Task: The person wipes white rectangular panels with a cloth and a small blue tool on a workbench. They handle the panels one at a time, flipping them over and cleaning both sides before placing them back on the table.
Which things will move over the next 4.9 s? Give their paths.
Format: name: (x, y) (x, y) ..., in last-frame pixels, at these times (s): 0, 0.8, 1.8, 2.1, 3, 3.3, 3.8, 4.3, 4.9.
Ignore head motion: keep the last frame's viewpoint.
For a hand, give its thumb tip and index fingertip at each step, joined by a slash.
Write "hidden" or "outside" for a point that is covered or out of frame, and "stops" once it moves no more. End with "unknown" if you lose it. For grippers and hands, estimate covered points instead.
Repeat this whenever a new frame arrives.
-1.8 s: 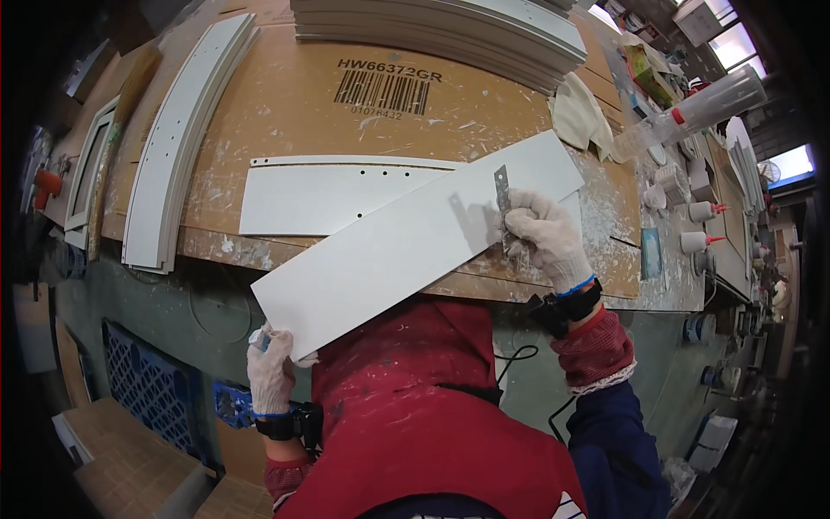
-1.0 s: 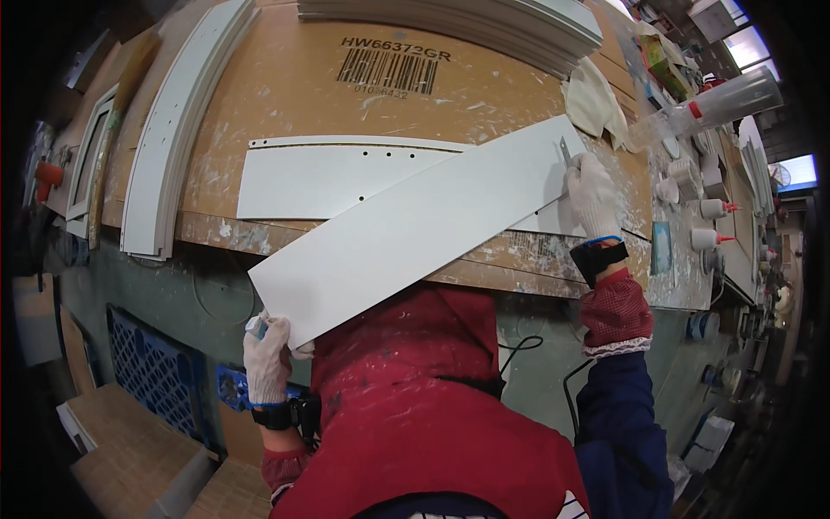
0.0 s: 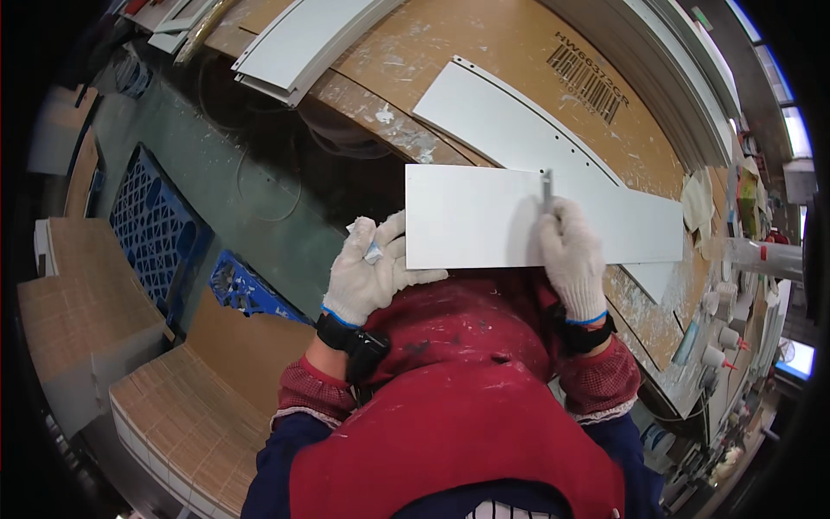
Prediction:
white panel with holes and groove: (551, 218) (559, 218) (561, 215) (550, 215) (581, 216) (554, 191) (534, 209) (554, 202) (553, 201)
flat metal scraper blade: (547, 197) (343, 227) (462, 227) (573, 209) (710, 243) (699, 174) (651, 185) hidden hidden
small blue sanding pad: (371, 249) hidden (349, 244) (358, 222) (349, 213) (325, 191) (337, 218) (358, 230) (365, 225)
left hand: (360, 217)/(411, 211) (346, 228)/(389, 209) (387, 242)/(404, 223) (390, 223)/(391, 197) (388, 198)/(387, 174) (354, 192)/(355, 183) (361, 211)/(365, 201) (336, 206)/(374, 183) (346, 222)/(378, 199)
right hand: (548, 218)/(546, 208) (374, 249)/(371, 233) (487, 252)/(484, 241) (580, 236)/(576, 227) (709, 247)/(702, 252) (699, 182)/(694, 185) (651, 190)/(654, 194) (400, 265)/(384, 247) (384, 238)/(376, 224)

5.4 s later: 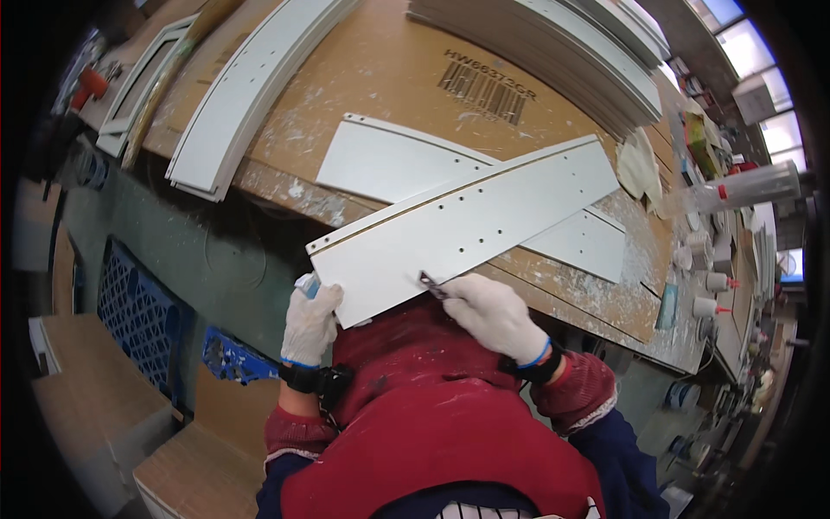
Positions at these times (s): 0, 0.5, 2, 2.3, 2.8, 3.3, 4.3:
white panel with holes and groove: (473, 223) (460, 220) (239, 67) stops
white panel with holes and groove: (447, 169) (447, 169) (447, 169) (488, 202) (480, 216) (477, 229) (496, 224)
flat metal scraper blade: (433, 285) (623, 206) (405, 145) (478, 185) hidden hidden (390, 174)
small blue sanding pad: (309, 285) (290, 298) (159, 224) (313, 190) (305, 187) (323, 261) (339, 285)
left hand: (337, 287)/(344, 272) (317, 297)/(322, 278) (165, 193)/(180, 206) (320, 188)/(302, 160) (315, 190)/(299, 161) (345, 252)/(334, 232) (362, 273)/(359, 247)
right hand: (451, 304)/(448, 293) (617, 215)/(616, 215) (421, 156)/(421, 163) (485, 207)/(483, 205) (611, 246)/(615, 244) (609, 195)/(610, 197) (412, 194)/(408, 189)

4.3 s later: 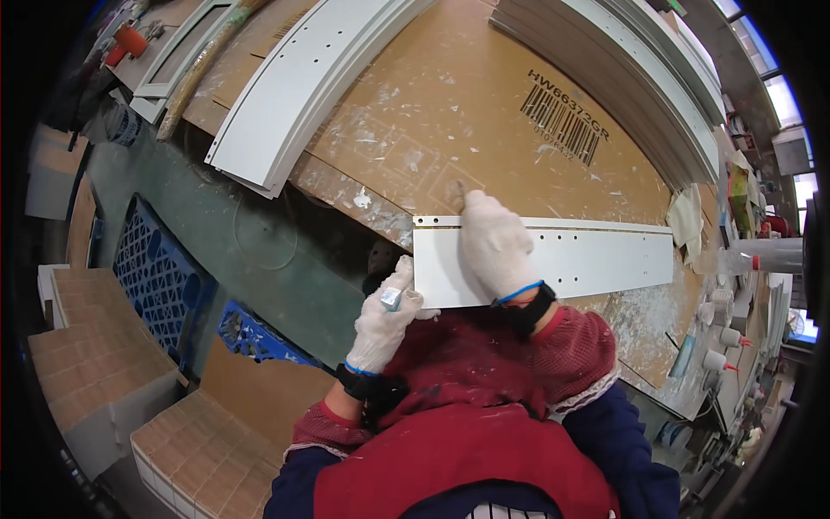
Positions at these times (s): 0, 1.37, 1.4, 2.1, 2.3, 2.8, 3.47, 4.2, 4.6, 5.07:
white panel with holes and groove: (551, 259) (552, 256) (553, 256) (572, 253) (570, 256) (575, 263) (575, 264) (567, 260) stops
flat metal scraper blade: (463, 196) hidden hidden (677, 281) (659, 269) (628, 257) (565, 236) (413, 298) (415, 283) (370, 283)
small blue sanding pad: (392, 298) (378, 286) (377, 283) (356, 278) (372, 291) (382, 286) (383, 291) (399, 310) (425, 307) (468, 296)
left hand: (418, 292)/(417, 263) (407, 282)/(412, 271) (401, 282)/(407, 271) (379, 278)/(383, 277) (396, 293)/(401, 292) (402, 290)/(414, 286) (418, 290)/(427, 268) (433, 308)/(447, 280) (450, 311)/(450, 286) (415, 292)/(415, 304)
right hand: (482, 221)/(479, 215) (672, 236)/(672, 229) (676, 242)/(676, 237) (673, 285)/(679, 275) (661, 280)/(664, 278) (474, 318)/(470, 317) (571, 257)/(569, 259) (437, 326)/(434, 318) (444, 338)/(429, 302) (473, 316)/(461, 282)

